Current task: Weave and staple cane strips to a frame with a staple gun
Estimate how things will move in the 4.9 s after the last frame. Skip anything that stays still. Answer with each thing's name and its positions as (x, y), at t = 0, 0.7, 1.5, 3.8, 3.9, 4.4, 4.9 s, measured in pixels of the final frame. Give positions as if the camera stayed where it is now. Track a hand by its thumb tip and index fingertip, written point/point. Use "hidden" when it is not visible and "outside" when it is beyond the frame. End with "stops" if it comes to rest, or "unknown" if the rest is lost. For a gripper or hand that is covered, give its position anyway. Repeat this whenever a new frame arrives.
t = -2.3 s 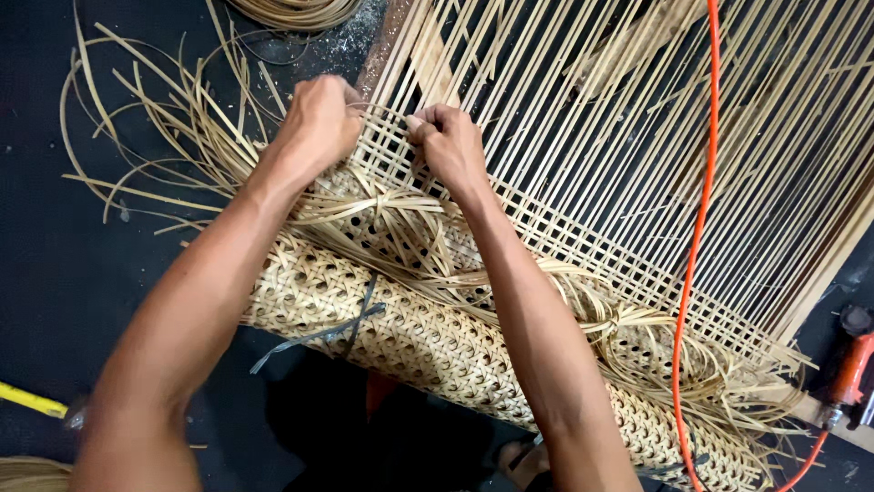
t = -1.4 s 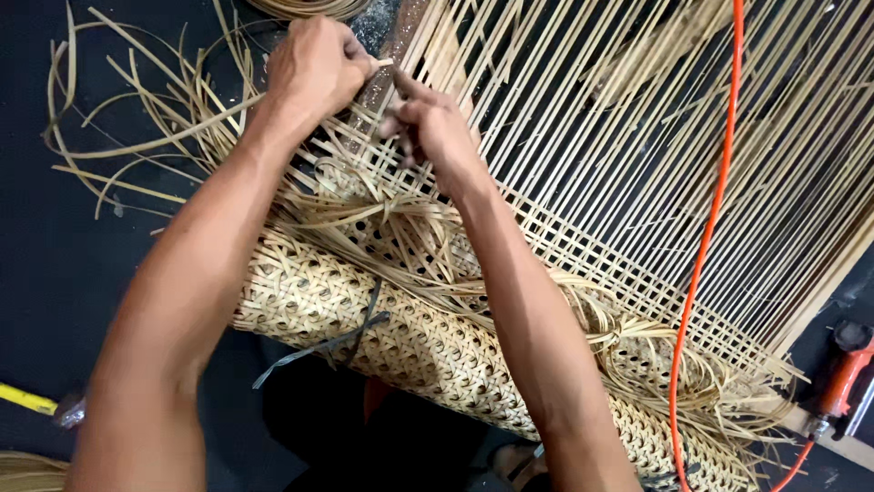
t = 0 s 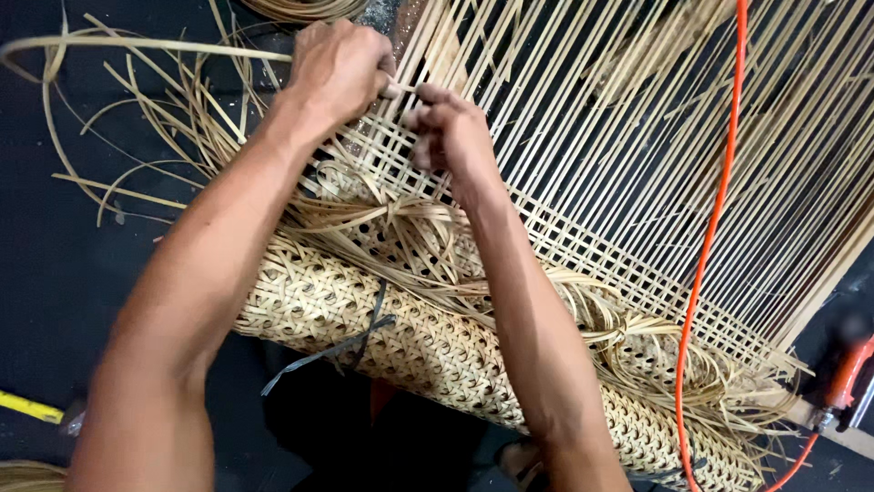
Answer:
thin cane strip: (266, 56) (259, 44) (397, 87) (446, 63) (440, 58) (447, 69) (457, 76)
left hand: (388, 80)/(384, 80) (376, 75)/(385, 78) (369, 66)/(374, 69) unknown
right hand: (428, 119)/(415, 90) (393, 152)/(416, 87) (454, 93)/(448, 111) (514, 81)/(513, 101) (508, 77)/(514, 99) (523, 96)/(525, 116) (545, 116)/(547, 130)

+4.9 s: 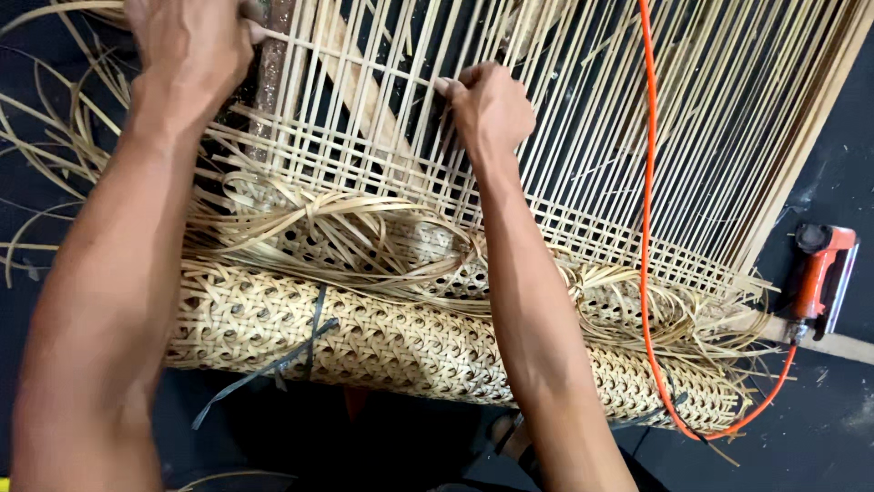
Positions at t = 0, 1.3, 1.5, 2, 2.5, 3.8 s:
thin cane strip: (347, 57) (369, 70) (368, 68) (381, 79) (421, 133) (518, 149)
left hand: (245, 12)/(249, 10) (251, 31)/(253, 31) (248, 16)/(254, 25) (252, 18)/(266, 23) (246, 90)/(240, 83) (508, 171)/(503, 166)
right hand: (451, 84)/(457, 98) (481, 106)/(490, 121) (482, 107)/(492, 123) (505, 112)/(519, 117) (581, 202)/(586, 214) (538, 134)/(537, 147)

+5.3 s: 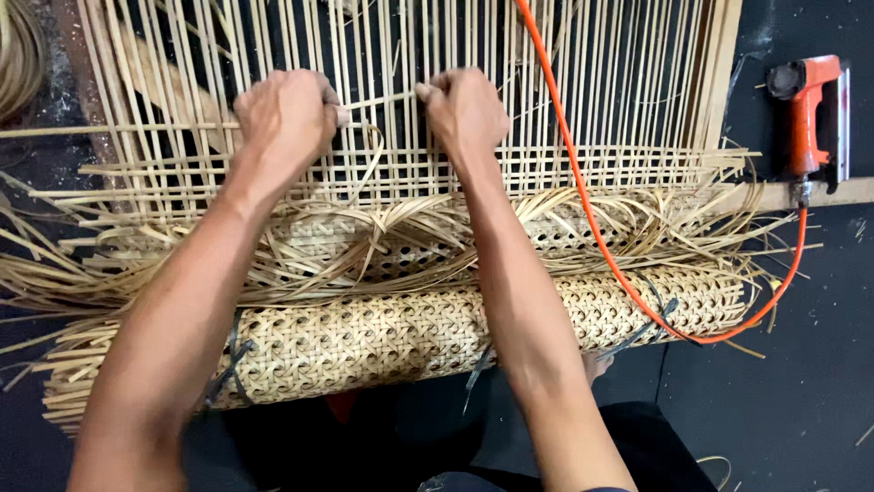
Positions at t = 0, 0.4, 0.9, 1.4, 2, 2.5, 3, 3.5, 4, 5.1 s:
thin cane strip: (374, 101) (384, 101) (414, 109) (423, 107) (417, 109) (434, 101) (458, 110) (504, 131) (626, 143) (641, 151)
orange air hose: (598, 239) (598, 239) (598, 239) (598, 239) (598, 239) (598, 239) (598, 239) (598, 239) (617, 218) (531, 250)
left hand: (319, 109)/(336, 117) (323, 109)/(332, 124) (355, 105)/(360, 120) (358, 113)/(358, 121) (346, 118)/(346, 119) (359, 103)/(357, 111) (399, 113)/(376, 123) (393, 152)/(388, 136) (597, 151)/(581, 145) (609, 143)/(608, 130)
right hand: (419, 88)/(428, 101) (434, 86)/(446, 97) (454, 107)/(463, 117) (476, 91)/(481, 98) (479, 86)/(484, 92) (495, 93)/(505, 101) (518, 115)/(528, 130) (738, 163)/(742, 175) (675, 242)/(663, 239) (680, 160)/(678, 141)

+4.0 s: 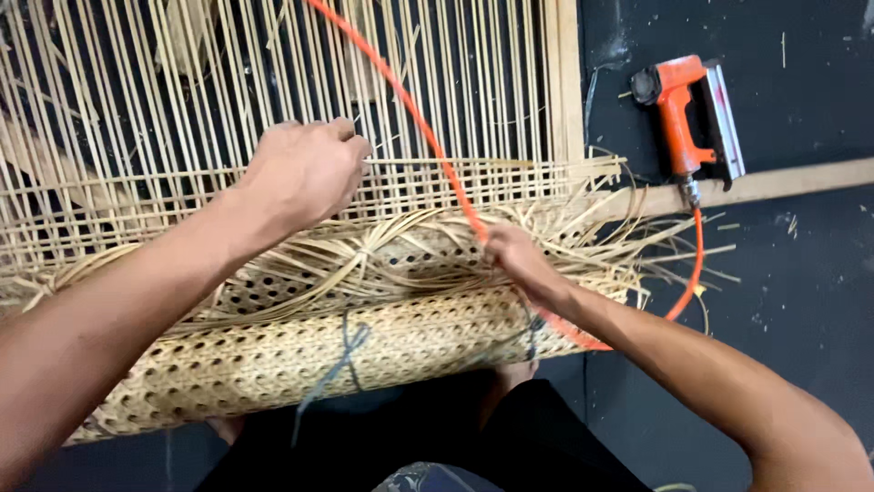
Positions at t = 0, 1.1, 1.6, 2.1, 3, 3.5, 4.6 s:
thin cane strip: (389, 161) (449, 167) (428, 142) (335, 148) (344, 144) (357, 138) (373, 130)
orange air hose: (481, 232) (422, 268) stops
left hand: (356, 171)/(344, 167) (422, 162)/(422, 150) (389, 178)/(383, 181) (320, 174)/(323, 187) (321, 159)/(321, 173) (331, 152)/(331, 165) (334, 140)/(334, 147)
right hand: (481, 250)/(477, 248) (478, 171)/(479, 154) (473, 114)/(474, 122) (345, 127)/(362, 134) (359, 118)/(378, 130) (378, 119)/(396, 122) (411, 111)/(429, 104)

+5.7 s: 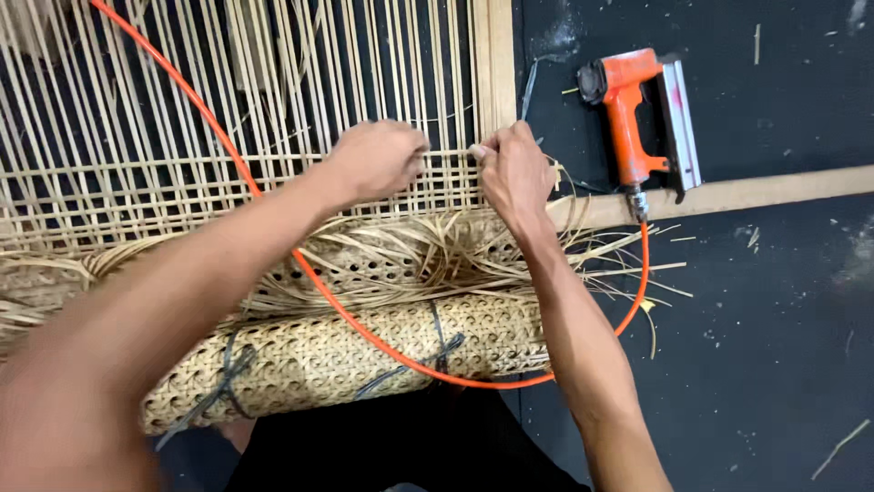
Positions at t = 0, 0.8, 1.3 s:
thin cane strip: (448, 152) (337, 143) (347, 143)
left hand: (415, 166)/(418, 161) (327, 165)/(330, 169) (324, 169)/(331, 173)
right hand: (480, 149)/(485, 157) (364, 119)/(365, 121) (362, 129)/(369, 121)

